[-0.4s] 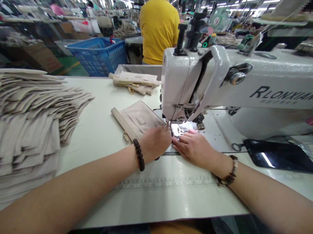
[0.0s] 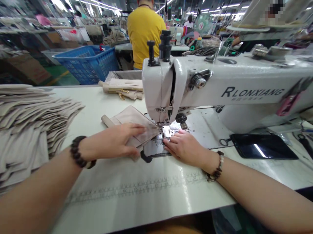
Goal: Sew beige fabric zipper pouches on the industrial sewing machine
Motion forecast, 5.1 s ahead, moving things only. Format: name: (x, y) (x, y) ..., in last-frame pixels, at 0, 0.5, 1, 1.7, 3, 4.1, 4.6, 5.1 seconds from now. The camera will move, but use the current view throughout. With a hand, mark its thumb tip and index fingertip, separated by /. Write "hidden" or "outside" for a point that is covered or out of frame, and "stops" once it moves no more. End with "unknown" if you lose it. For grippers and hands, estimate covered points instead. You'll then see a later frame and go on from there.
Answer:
beige zipper pouch: (131, 125) (130, 153) (132, 154) (132, 134) (131, 128) (130, 150) (132, 155) (97, 120)
left hand: (142, 150)/(148, 134) (155, 165)/(162, 158) (160, 164)/(167, 159) (159, 139)/(164, 138) (153, 138)/(161, 135) (152, 167)/(161, 163) (149, 183)/(160, 172) (84, 134)/(100, 121)
right hand: (164, 147)/(167, 145) (170, 158)/(166, 152) (173, 168)/(175, 170) (169, 139)/(171, 140) (165, 146)/(165, 135) (168, 163)/(172, 160) (169, 179)/(164, 172) (168, 168)/(167, 169)

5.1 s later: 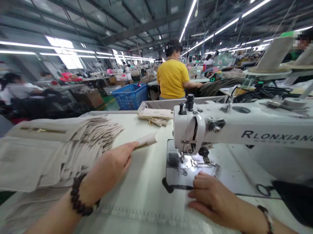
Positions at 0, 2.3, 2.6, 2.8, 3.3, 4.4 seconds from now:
beige zipper pouch: (139, 143) (159, 118) stops
beige zipper pouch: (34, 148) outside outside outside outside (149, 229)
left hand: (130, 152)/(140, 144) outside unknown

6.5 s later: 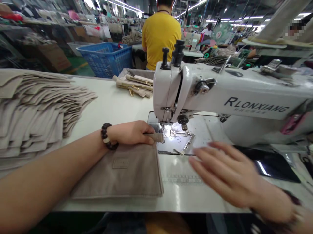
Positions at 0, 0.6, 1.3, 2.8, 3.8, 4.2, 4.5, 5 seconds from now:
beige zipper pouch: (125, 168) (123, 172) (138, 138) (136, 139) (136, 134) (135, 133) (134, 131) (133, 130)
right hand: (190, 170)/(180, 163) (163, 182)/(157, 172) (163, 147)/(162, 150) (160, 149)/(161, 152) (161, 143)/(162, 146) (173, 153)/(170, 143) (174, 146)/(178, 143) (164, 152)/(165, 152)

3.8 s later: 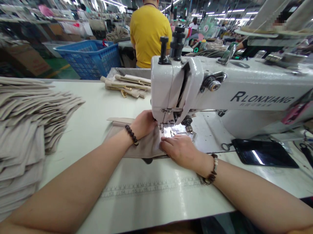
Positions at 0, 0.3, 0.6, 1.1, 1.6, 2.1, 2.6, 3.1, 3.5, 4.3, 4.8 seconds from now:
beige zipper pouch: (134, 140) (133, 138) (131, 137) (131, 137) (133, 137) (133, 131) (133, 130) (134, 130) (134, 130) (134, 124) (134, 124)
right hand: (163, 147)/(164, 149) (177, 156)/(172, 145) (177, 148)/(181, 144) (168, 156)/(168, 156) (166, 160)/(169, 163) (167, 154)/(170, 157) (167, 156)/(167, 153) (168, 155)/(171, 153) (166, 159)/(166, 151) (162, 157)/(164, 148) (166, 155)/(167, 146)

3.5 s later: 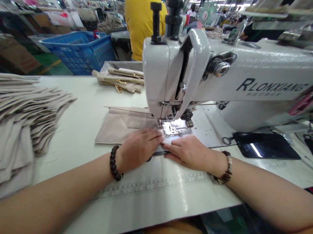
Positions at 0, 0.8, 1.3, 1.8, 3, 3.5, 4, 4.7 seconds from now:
beige zipper pouch: (130, 127) (130, 121) (130, 120) (131, 118) (127, 112) (144, 170) (150, 170) (144, 177)
left hand: (161, 142)/(164, 139) (161, 137)/(162, 138) (162, 139)/(162, 139) (162, 135)/(162, 136) (149, 123)/(148, 118) (160, 209)/(161, 174) (164, 209)/(168, 194) (157, 224)/(172, 204)
right hand: (165, 156)/(165, 148) (161, 154)/(163, 144) (165, 152)/(166, 142) (163, 150)/(163, 137) (163, 149)/(167, 142) (168, 146)/(172, 145) (175, 150)/(179, 148) outside/(175, 219)

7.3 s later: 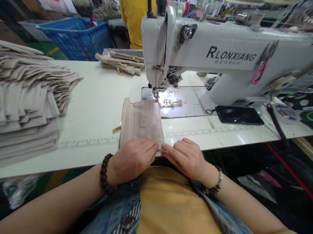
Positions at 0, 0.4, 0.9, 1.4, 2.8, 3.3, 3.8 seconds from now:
beige zipper pouch: (142, 126) (140, 123) (140, 113) (139, 100) (135, 82) (128, 109) (130, 111)
left hand: (158, 151)/(159, 150) (153, 148)/(159, 143) (154, 132)/(158, 132) (152, 113)/(155, 116) (145, 102)/(144, 98) (148, 118)/(155, 112) (151, 118)/(159, 118)
right hand: (167, 155)/(164, 148) (166, 150)/(166, 150) (163, 138)/(163, 141) (161, 123)/(159, 122) (159, 113)/(160, 113) (159, 117)/(156, 110) (163, 122)/(165, 125)

